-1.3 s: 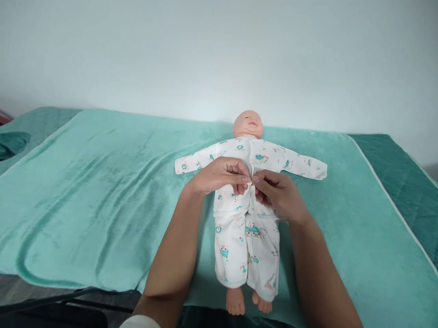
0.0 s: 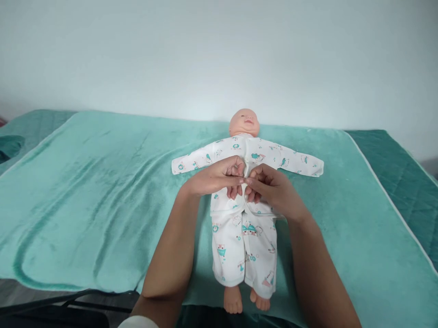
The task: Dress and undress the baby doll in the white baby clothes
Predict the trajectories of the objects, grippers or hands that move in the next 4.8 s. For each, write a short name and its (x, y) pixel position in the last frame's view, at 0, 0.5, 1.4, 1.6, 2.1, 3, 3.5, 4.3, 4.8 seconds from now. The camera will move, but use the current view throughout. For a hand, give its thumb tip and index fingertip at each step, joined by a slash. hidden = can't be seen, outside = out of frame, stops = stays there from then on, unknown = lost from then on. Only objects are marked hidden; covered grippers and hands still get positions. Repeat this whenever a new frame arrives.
white printed baby shirt: (245, 167) (246, 167) (243, 179) (242, 184) (252, 186) (244, 171) (246, 170) (246, 182) (246, 182)
left hand: (249, 180)/(241, 177) (245, 181)/(240, 180) (235, 193)/(235, 195) (236, 211)/(240, 203) (236, 211)/(238, 202) (182, 175)/(179, 159) (169, 167)/(171, 153) (209, 262)/(212, 248) (215, 283)/(217, 286)
right hand: (246, 177)/(250, 184) (248, 178)/(250, 181) (250, 182)/(252, 186) (264, 182)/(266, 188) (281, 222)/(281, 227) (296, 196)/(296, 202) (320, 170)/(325, 166) (263, 294)/(264, 281) (249, 285)/(240, 285)

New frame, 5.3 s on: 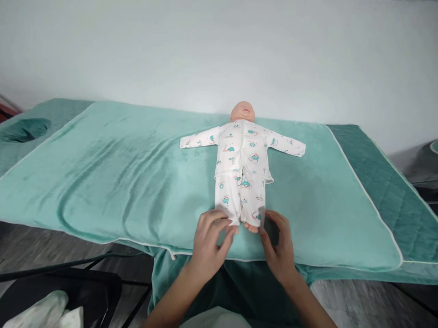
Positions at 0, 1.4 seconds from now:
left hand: (230, 228)/(235, 221) (219, 155)/(218, 155)

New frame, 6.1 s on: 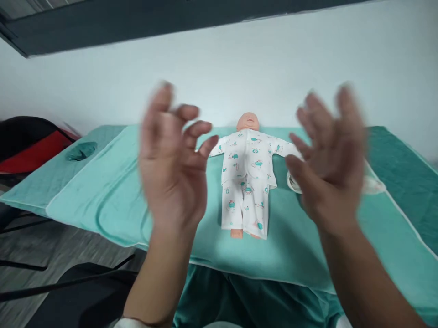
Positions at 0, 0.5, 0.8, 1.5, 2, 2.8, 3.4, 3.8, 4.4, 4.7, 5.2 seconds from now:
left hand: (207, 121)/(205, 105) (243, 131)/(248, 130) (243, 133)/(250, 131) (245, 135)/(252, 134) (244, 136)/(247, 137) (244, 146)/(243, 148) (243, 147)/(242, 148) (244, 147)/(243, 149) (242, 144)/(242, 148) (241, 143)/(242, 148) (244, 145)/(244, 147)
right hand: (279, 152)/(303, 106) (253, 135)/(249, 132) (251, 135)/(248, 130) (251, 136)/(246, 132) (253, 136)/(252, 131) (250, 151)/(247, 145) (252, 150)/(245, 144) stops

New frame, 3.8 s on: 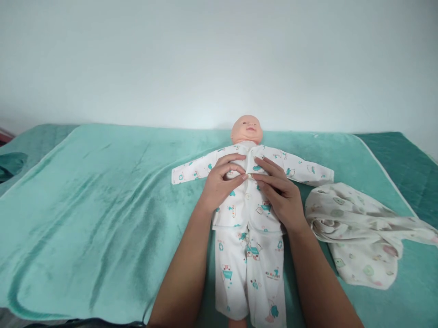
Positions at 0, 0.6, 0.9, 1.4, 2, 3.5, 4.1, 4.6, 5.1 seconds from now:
white printed baby shirt: (248, 184) (247, 184) (248, 184) (248, 184) (249, 183) (250, 184) (250, 184) (280, 176) (274, 164)
left hand: (247, 175)/(246, 177) (245, 172)/(245, 176) (244, 171)/(244, 177) (249, 175)/(248, 176) (250, 175)/(250, 169) (247, 196)/(244, 198) (251, 198)/(250, 196) (189, 155)/(193, 160) (226, 159)/(223, 159)
right hand: (260, 183)/(251, 175) (258, 185)/(250, 176) (257, 186)/(249, 177) (259, 184)/(248, 176) (259, 183)/(249, 173) (255, 195)/(251, 198) (248, 195)/(252, 199) (305, 168)/(305, 175) (277, 167)/(280, 156)

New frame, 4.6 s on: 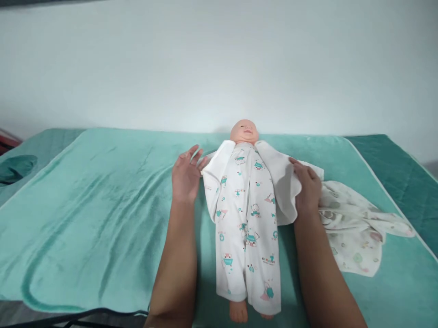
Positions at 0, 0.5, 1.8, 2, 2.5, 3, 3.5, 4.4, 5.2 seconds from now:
white printed baby shirt: (274, 173) (269, 164) (280, 185) (281, 186) (279, 188) (281, 188) (212, 185) (212, 188) (219, 190)
baby doll: (246, 199) (246, 199) (246, 199) (246, 199) (246, 199) (246, 199) (248, 200) (250, 199) (261, 200)
left hand: (192, 155)/(195, 159) (225, 159)/(222, 159) (211, 163)/(224, 149) (202, 161)/(211, 152) (218, 166)/(233, 149) (208, 165)/(213, 154) (210, 165)/(210, 149) (205, 161)/(205, 149) (196, 167)/(195, 155)
right hand: (295, 165)/(296, 172) (271, 166)/(275, 156) (272, 164)/(265, 153) (273, 164)/(268, 154) (272, 162)/(264, 151) (273, 165)/(267, 152) (225, 159)/(221, 156) (219, 167)/(219, 160) (235, 156)/(233, 154)

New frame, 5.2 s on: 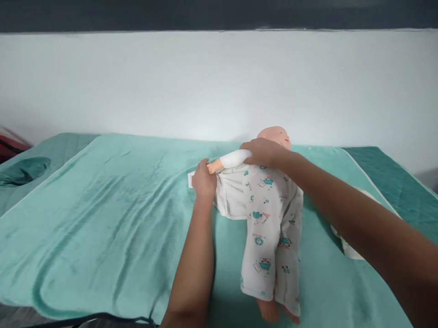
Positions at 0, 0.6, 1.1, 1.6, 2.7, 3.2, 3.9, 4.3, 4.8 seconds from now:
white printed baby shirt: (231, 193) (229, 196) (229, 201) (289, 190) (286, 185) (286, 187) (306, 181) stops
white printed baby pants: (272, 232) (272, 232) (272, 232) (272, 232) (272, 232) (272, 232) (260, 227) (258, 229) (262, 239)
baby doll: (272, 202) (264, 205) (256, 201) (259, 200) (248, 195) (244, 196) (254, 203) stops
left hand: (210, 171)/(209, 160) (219, 173)/(220, 164) (222, 175)/(224, 160) (284, 169)/(282, 171) (277, 162)/(279, 161) (269, 157)/(271, 153) (249, 165)/(248, 158) (240, 171)/(236, 164) (246, 179)/(240, 181)
right hand: (248, 161)/(245, 160) (243, 165)/(240, 161) (288, 167)/(282, 160) (290, 167)/(287, 164) (300, 165)/(293, 165) (307, 164)/(307, 159) (277, 167)/(272, 160) (261, 170)/(260, 161) (260, 179)/(264, 176)

